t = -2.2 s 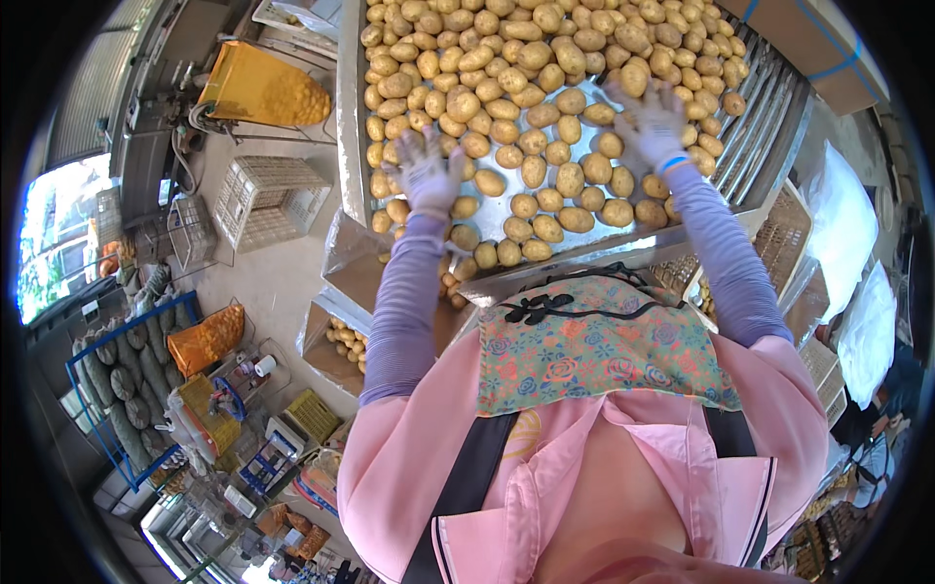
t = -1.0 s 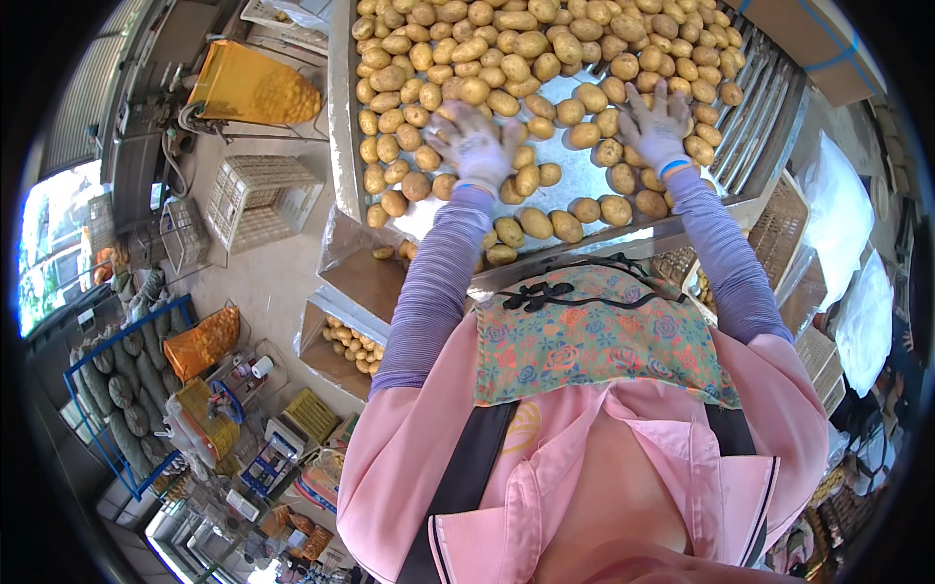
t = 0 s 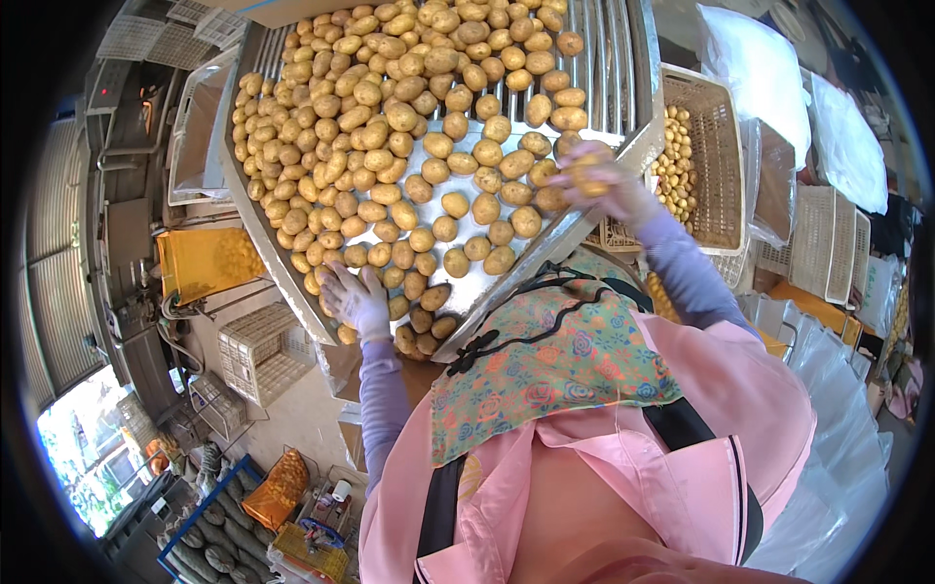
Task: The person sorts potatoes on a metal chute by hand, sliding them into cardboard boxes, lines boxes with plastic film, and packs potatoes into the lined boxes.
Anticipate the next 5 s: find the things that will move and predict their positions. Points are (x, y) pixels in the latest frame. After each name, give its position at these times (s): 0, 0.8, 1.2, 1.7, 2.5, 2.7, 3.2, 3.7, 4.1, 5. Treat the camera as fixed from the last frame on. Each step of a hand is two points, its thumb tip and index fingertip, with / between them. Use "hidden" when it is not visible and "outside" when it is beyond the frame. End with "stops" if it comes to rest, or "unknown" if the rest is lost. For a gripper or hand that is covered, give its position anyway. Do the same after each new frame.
pile of yellow potatoes: (402, 153) (391, 160) (383, 168) (392, 177) (404, 176) (408, 175) (404, 186) (398, 188) (398, 183) (388, 194)
left hand: (376, 265)/(341, 256) (391, 293)/(354, 283) (361, 272)/(324, 268) (441, 253)/(411, 230) (375, 251)/(343, 237) (389, 194)/(354, 189) (422, 320)/(393, 297) (401, 271)/(369, 245) (458, 218)/(431, 193) (416, 277)/(384, 248)
right hand: (581, 173)/(565, 158) (502, 224)/(483, 210) (460, 155)/(449, 143) (416, 202)/(389, 183) (465, 206)/(446, 193) (488, 108)/(475, 68) (487, 271)/(452, 253) (470, 267)/(444, 259) (455, 148)/(429, 122) (476, 287)/(454, 286)

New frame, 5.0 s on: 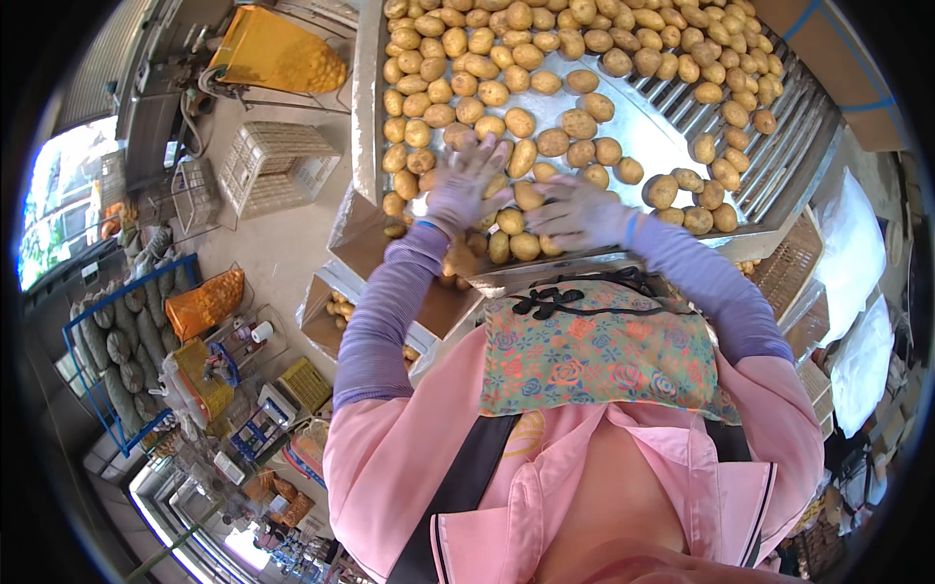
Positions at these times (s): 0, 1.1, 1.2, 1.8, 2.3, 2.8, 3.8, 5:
pile of yellow potatoes: (541, 95) (528, 113) (541, 101) (573, 68) (564, 103) (545, 115) (551, 92) (549, 94)
left hand: (506, 183)/(496, 137) (428, 173)/(403, 145) (484, 169)/(460, 137) (565, 105)/(532, 67) (496, 213)/(477, 174) (486, 135)/(457, 102) (521, 205)/(508, 159) (496, 179)/(472, 144)
right hand: (558, 233)/(538, 217) (493, 256)/(463, 234) (523, 250)/(498, 241) (649, 44)/(665, 21) (591, 201)/(587, 153) (683, 173)/(691, 150) (567, 233)/(549, 210) (509, 242)/(491, 221)

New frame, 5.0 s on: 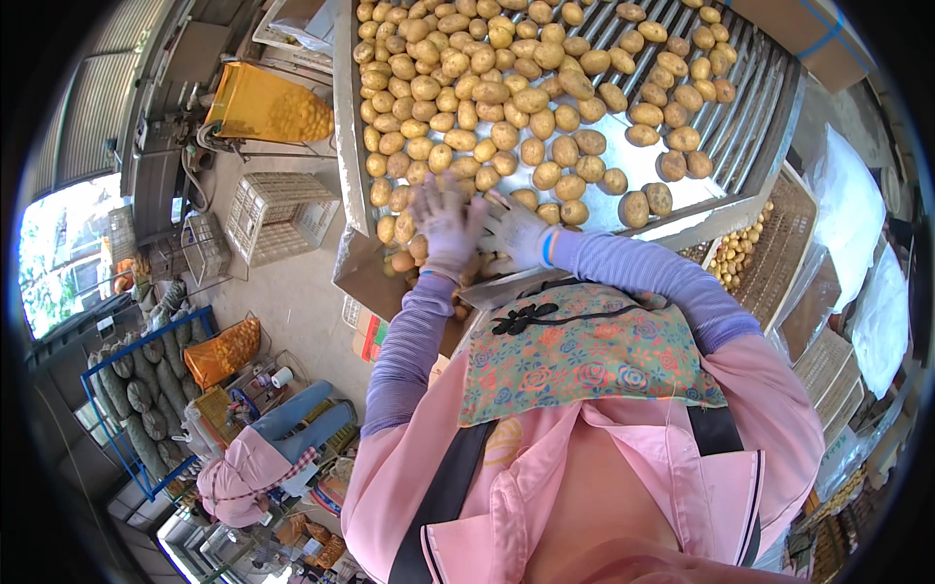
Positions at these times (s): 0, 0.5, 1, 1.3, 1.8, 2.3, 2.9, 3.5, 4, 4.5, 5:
pile of yellow potatoes: (511, 109) (523, 111) (515, 129) (512, 109) (519, 111) (516, 114) (512, 112) (510, 113) (512, 99) (521, 99) (516, 121)
left hand: (475, 198)/(447, 168) (569, 139)/(537, 103) (446, 248)/(446, 213) (422, 172)/(391, 154) (478, 141)/(426, 126) (433, 265)/(423, 237) (457, 187)/(437, 151) (468, 256)/(449, 222) (478, 194)/(439, 160) (534, 147)/(507, 107) (438, 269)/(424, 237)
right hand: (495, 257)/(475, 239) (620, 147)/(610, 112) (533, 253)/(503, 225) (479, 263)/(455, 243) (606, 134)/(596, 97) (536, 242)/(503, 217) (585, 153)/(574, 138) (560, 231)/(531, 198) (512, 265)/(496, 259) (612, 85)/(615, 52) (540, 231)/(516, 203)

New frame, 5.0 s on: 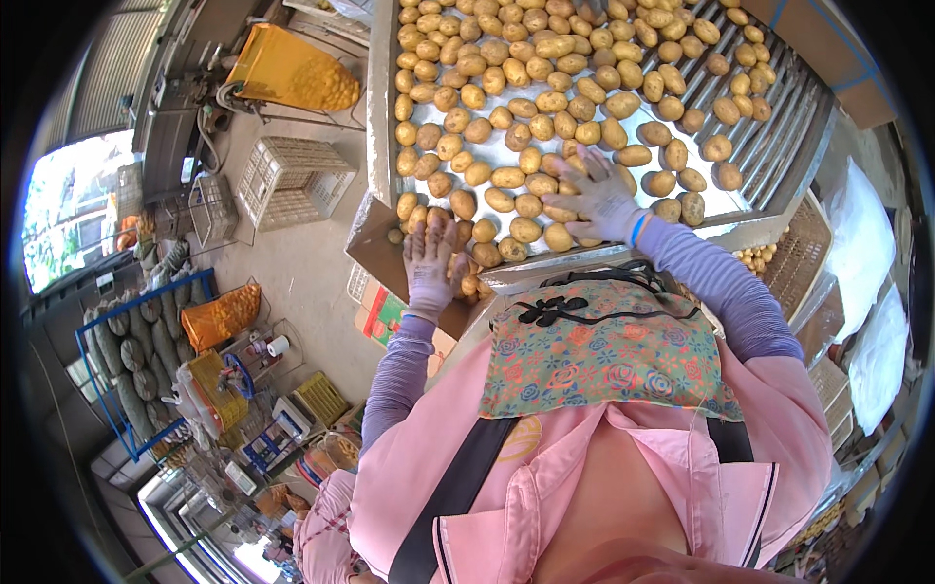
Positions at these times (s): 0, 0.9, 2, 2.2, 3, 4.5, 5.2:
pile of yellow potatoes: (555, 109) (546, 111) (560, 114) (553, 116) (551, 108) (540, 98) (502, 120)
left hand: (459, 249)/(449, 215) (483, 251)/(468, 218) (552, 182)/(539, 147) (479, 216)/(464, 184) (596, 144)/(580, 104) (572, 125)/(558, 93) (444, 209)/(423, 177)
right hand: (568, 222)/(547, 191) (586, 232)/(557, 201) (619, 140)/(616, 103) (614, 189)/(598, 155) (688, 131)/(689, 96) (630, 70)/(633, 43) (530, 241)/(504, 218)

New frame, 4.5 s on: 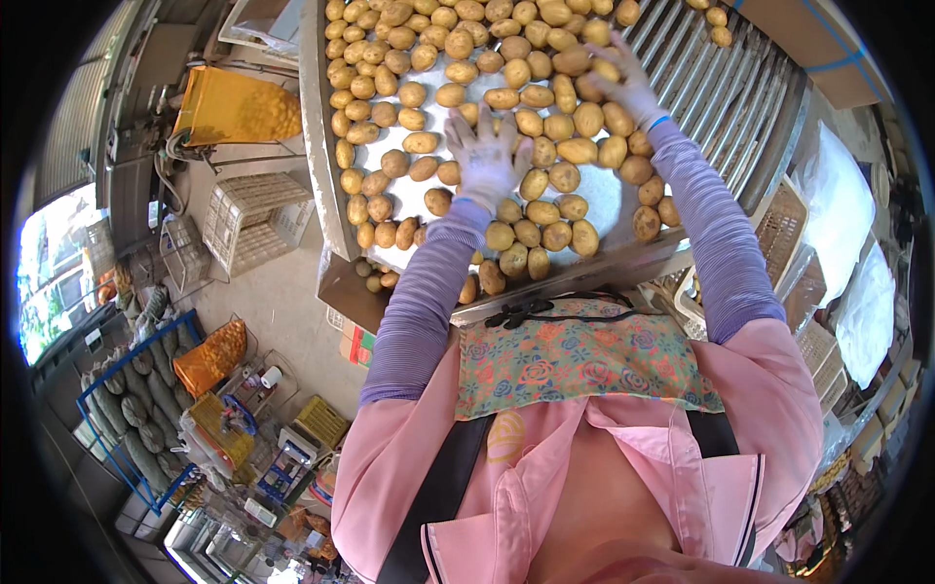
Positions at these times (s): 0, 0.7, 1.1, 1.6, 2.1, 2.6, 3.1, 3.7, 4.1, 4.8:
pile of yellow potatoes: (489, 117) (451, 149) (452, 91) (488, 116) (509, 105) (491, 124) (469, 160) stops
left hand: (526, 142)/(508, 108) (404, 247)/(379, 219) (503, 226)/(493, 185) (385, 73)/(364, 46) outside (582, 48)/(585, 43) (457, 197)/(446, 166) (457, 266)/(444, 247) (455, 230)/(441, 201) (445, 259)/(433, 234)
right hand: (585, 73)/(587, 43) (494, 270)/(465, 251) (620, 120)/(618, 102) (631, 27)/(617, 20) outside (578, 102)/(584, 61) (665, 160)/(672, 122) (532, 267)/(502, 253) (504, 283)/(475, 281) (527, 236)/(498, 218)

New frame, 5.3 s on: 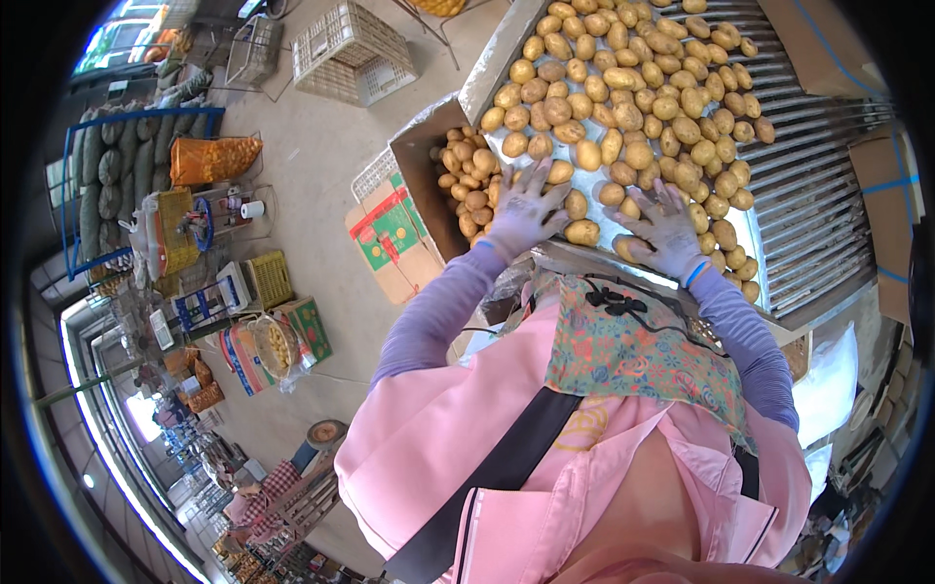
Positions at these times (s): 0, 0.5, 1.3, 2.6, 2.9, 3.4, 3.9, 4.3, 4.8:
pile of yellow potatoes: (636, 124) (631, 111) (625, 125) (633, 126) (625, 126) (639, 132) (607, 117) (601, 99) (579, 102)
left hand: (562, 209)/(571, 182) (613, 194)/(604, 153) (555, 220)/(561, 176) (558, 169)/(536, 130) (624, 213)/(625, 166) (576, 147)/(563, 109) (540, 236)/(524, 208) (518, 288)/(514, 285) (442, 283)/(437, 280)
right hand: (634, 241)/(617, 212) (627, 236)/(611, 220) (616, 245)/(607, 204) (630, 170)/(630, 133) (653, 238)/(646, 199) (562, 237)/(549, 210) (603, 238)/(592, 194) (534, 200)/(496, 175) (518, 198)/(492, 192)

